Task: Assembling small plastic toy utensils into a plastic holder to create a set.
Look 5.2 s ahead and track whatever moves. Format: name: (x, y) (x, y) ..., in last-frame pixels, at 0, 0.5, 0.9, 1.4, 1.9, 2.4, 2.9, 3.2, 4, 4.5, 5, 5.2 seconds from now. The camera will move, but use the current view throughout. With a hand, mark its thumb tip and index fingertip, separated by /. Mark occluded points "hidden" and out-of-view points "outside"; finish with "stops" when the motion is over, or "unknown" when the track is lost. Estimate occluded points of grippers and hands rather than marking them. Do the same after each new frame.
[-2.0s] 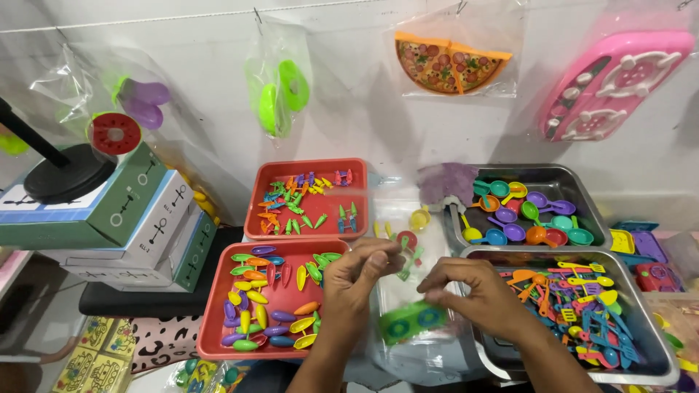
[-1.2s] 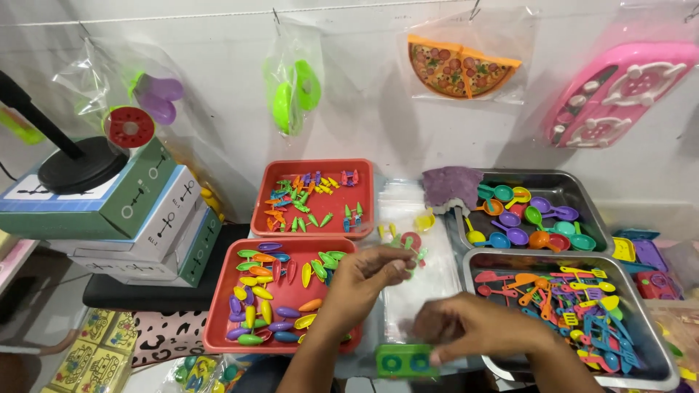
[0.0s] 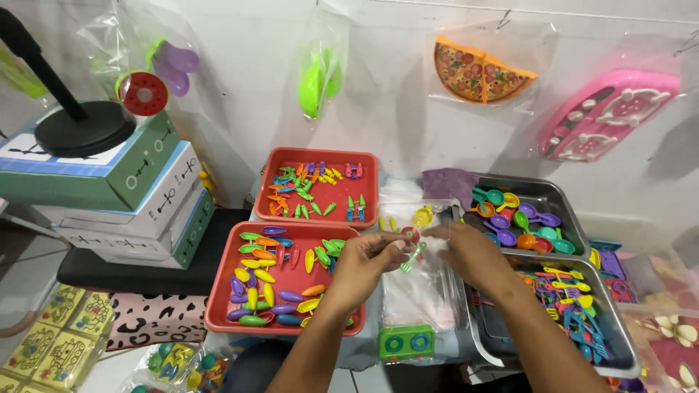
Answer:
green toy stove: (406, 342) (401, 337) (401, 339) (408, 343) (410, 338) (413, 339) (417, 339) (419, 337) (415, 339) (413, 340) (417, 339) (422, 335)
clear plastic bag: (408, 286) (405, 278) (403, 275) (414, 286) (414, 283) (421, 287) (421, 301) (423, 302) (434, 292) (437, 292) (437, 282) (439, 290)
green toy cutlery set: (413, 258) (412, 242) (454, 222) (448, 267) (431, 263) (440, 264) (503, 235) (502, 234) (461, 259) (450, 262) stops
left hand: (402, 245)/(410, 238) (394, 240)/(402, 232) (388, 238)/(397, 232) (407, 252)/(419, 252) (382, 231)/(407, 245) (425, 264)/(431, 256) (436, 274)/(442, 264) (447, 282)/(451, 273) (443, 282)/(445, 281) (439, 278)/(445, 272) (433, 272)/(440, 272) (440, 292)/(448, 272)
right hand: (440, 256)/(428, 236) (421, 247)/(416, 242) (479, 207)/(469, 200) (482, 283)/(474, 268) (462, 268)/(449, 253) (458, 267)/(455, 261) (527, 243)/(534, 230) (520, 248)/(528, 230) (476, 266)/(477, 243) (465, 267)/(462, 247) (455, 279)/(449, 225) (466, 266)/(467, 254)

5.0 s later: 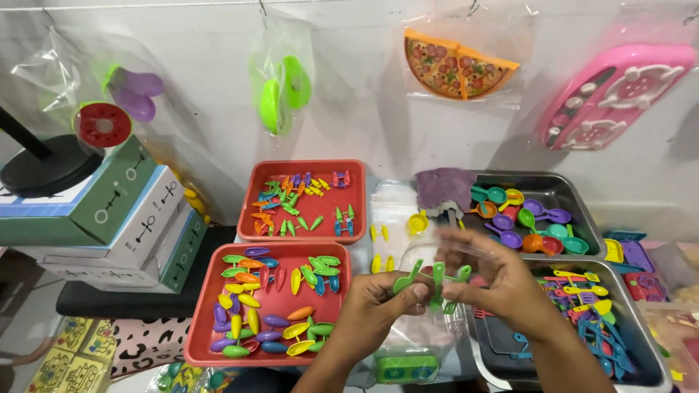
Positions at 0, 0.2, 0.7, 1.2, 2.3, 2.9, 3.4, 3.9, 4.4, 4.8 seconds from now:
green toy stove: (407, 367) (413, 362) (426, 346) (443, 333) (437, 339) (437, 339) (425, 329) (425, 330) (430, 339) (429, 336)
clear plastic bag: (428, 300) (430, 310) (455, 286) (493, 259) (454, 250) (459, 254) (452, 257) (461, 259) (465, 258) (469, 260)
green toy cutlery set: (435, 284) (439, 282) (449, 291) (471, 279) (440, 271) (439, 270) (430, 283) (429, 286) (436, 290) (435, 282)
left hand: (422, 291)/(431, 289) (431, 313)/(439, 289) (442, 323)/(453, 316) (446, 339)/(458, 324) (438, 318)/(451, 314) (437, 312)/(444, 282) (426, 289)/(442, 286) (426, 290)/(442, 291) (431, 292)/(444, 301) (427, 307)/(442, 295)
right hand: (448, 296)/(440, 235) (459, 281)/(459, 268) (483, 281)/(469, 241) (486, 266)/(481, 255) (484, 255)/(477, 236) (469, 262)/(467, 245) (469, 266)/(461, 242) (458, 279)/(459, 270) (457, 282)/(450, 277) (457, 276)/(455, 268)

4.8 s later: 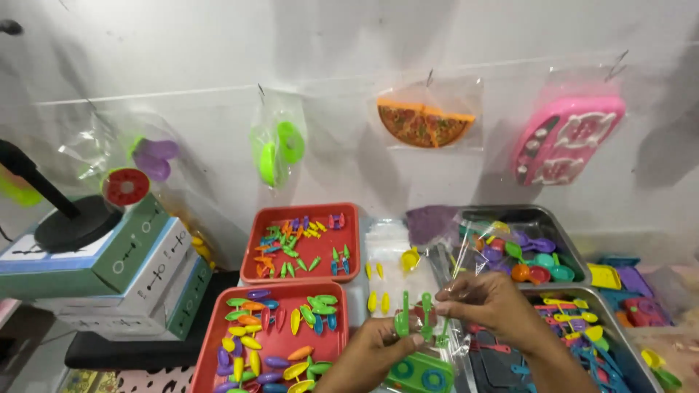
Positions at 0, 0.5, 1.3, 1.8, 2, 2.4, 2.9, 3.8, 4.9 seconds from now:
green toy stove: (421, 373) (424, 368) (427, 365) (425, 351) (428, 346) (420, 344) (437, 347) (432, 342) (432, 350)
clear plastic bag: (453, 295) (453, 284) (449, 284) (453, 292) (453, 285) (446, 285) (464, 284) stops
green toy cutlery set: (424, 319) (424, 319) (427, 315) (432, 307) (436, 299) (425, 308) (445, 305) (435, 303) (429, 310)
left hand: (417, 344)/(431, 331) (419, 338)/(435, 323) (424, 367)/(432, 340) (422, 360)/(430, 346) (418, 340)/(428, 343) (400, 321)/(407, 338) (422, 337)/(431, 334) (426, 349)/(431, 325) (424, 353)/(433, 326)
right hand: (444, 312)/(442, 303) (451, 307)/(443, 280) (456, 301)/(450, 287) (460, 297)/(461, 286) (462, 287)/(462, 277) (453, 307)/(453, 293) (438, 305)/(435, 290) (456, 298)/(448, 276) (436, 310)/(437, 289)

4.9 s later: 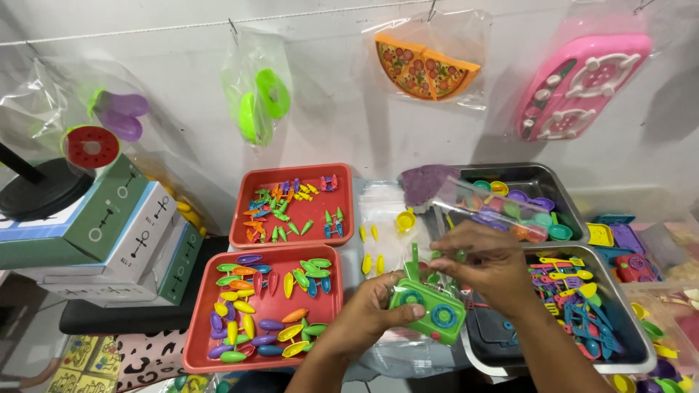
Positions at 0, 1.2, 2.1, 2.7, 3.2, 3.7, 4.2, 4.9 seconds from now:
green toy stove: (428, 310) (418, 299) (421, 298) (421, 298) (425, 299) (422, 293) (426, 296) (428, 298)
clear plastic bag: (464, 246) (450, 252) (453, 251) (451, 245) (449, 256) (446, 252) (450, 255) (413, 273)
left hand: (420, 314)/(429, 286) (413, 306)/(424, 269) (418, 306)/(424, 270) (418, 305)/(426, 270) (418, 306)/(423, 266) (416, 301)/(418, 262) (419, 304)/(425, 263) (412, 292)/(414, 257)
right hand: (434, 270)/(435, 249) (456, 267)/(447, 231) (460, 260)/(455, 237) (450, 269)/(445, 240) (437, 268)/(434, 256) (442, 264)/(439, 255) (445, 269)/(449, 255) (431, 280)/(424, 270)

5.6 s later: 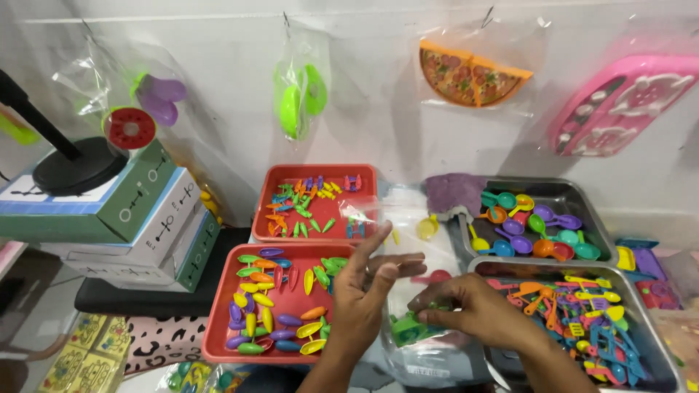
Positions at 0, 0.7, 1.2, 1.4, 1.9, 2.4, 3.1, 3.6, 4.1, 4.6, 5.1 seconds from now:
green toy stove: (417, 326) (393, 324) (383, 324) (381, 328) (398, 326) (414, 333) (420, 324) (432, 307) (440, 302) (437, 294) (433, 287)
clear plastic bag: (402, 267) (389, 274) (383, 271) (385, 272) (416, 285) (435, 300) (430, 283) (459, 246) (459, 248) (462, 219) (481, 195)
green toy cutlery set: hidden (394, 300) (379, 302) (376, 307) hidden hidden hidden hidden hidden hidden hidden
larger yellow toy vegetable pair: (394, 265) (394, 265) (413, 261) (423, 259) (462, 250) (446, 263) (426, 251) (432, 263) (436, 265) (442, 262) (433, 272)
left hand: (395, 268)/(388, 226) (380, 247)/(382, 227) (380, 248)/(385, 238) (387, 249)/(391, 238) (415, 276)/(420, 254) (442, 299)/(446, 281) (434, 293)/(436, 268) (431, 293)/(439, 280) (433, 291)/(443, 284) (434, 305)/(439, 288) (429, 298)/(429, 283)
right hand: (425, 321)/(416, 314) (446, 259)/(440, 248) (426, 270)/(422, 268) (421, 240)/(421, 229) (492, 265)/(503, 240) (460, 278)/(461, 258) (456, 263)/(458, 249) (458, 283)/(452, 231) (464, 268)/(462, 212) (467, 250)/(462, 225) (450, 266)/(444, 252)

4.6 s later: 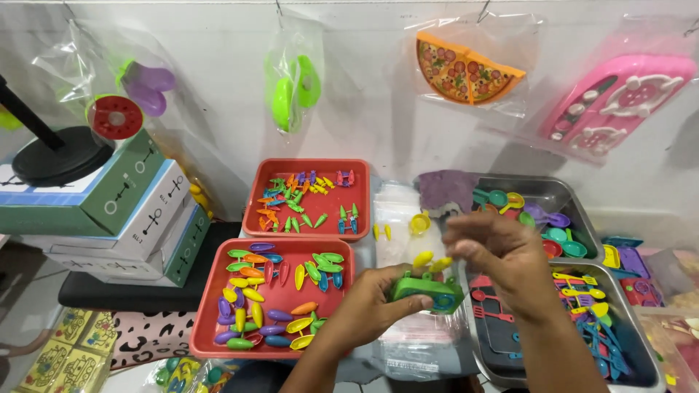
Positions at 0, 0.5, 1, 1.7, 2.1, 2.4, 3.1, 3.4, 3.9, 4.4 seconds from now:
green toy stove: (427, 294) (423, 286) (427, 290) (421, 276) (412, 257) (408, 318) (396, 312) (400, 291) (391, 309) (447, 350)
clear plastic bag: (453, 218) (473, 195) (450, 192) (449, 189) (414, 217) (387, 269) (398, 266) (403, 252) (392, 261) (436, 326)
larger yellow toy vegetable pair: (433, 262) (425, 271) (421, 274) (417, 279) (405, 263) (406, 327) (406, 321) (401, 320) (394, 320) (400, 335)
small yellow toy vegetable pair: (382, 231) (382, 231) (382, 231) (382, 231) (382, 231) hidden hidden hidden hidden (558, 210)
left hand: (424, 304)/(430, 287) (420, 297)/(420, 282) (424, 305)/(430, 281) (417, 283)/(423, 268) (419, 275)/(389, 240) (387, 258)/(383, 221) (400, 261)/(409, 245) (405, 271)/(418, 256) (395, 256)/(409, 248) (459, 316)/(470, 302)
right hand: (458, 250)/(453, 225) (441, 265)/(435, 251) (439, 262)/(435, 251) (434, 266)/(429, 221) (424, 276)/(416, 243) (428, 331)/(418, 312) (403, 239)/(395, 217) (387, 233)/(386, 230) (419, 236)/(414, 216) (575, 221)/(573, 195)

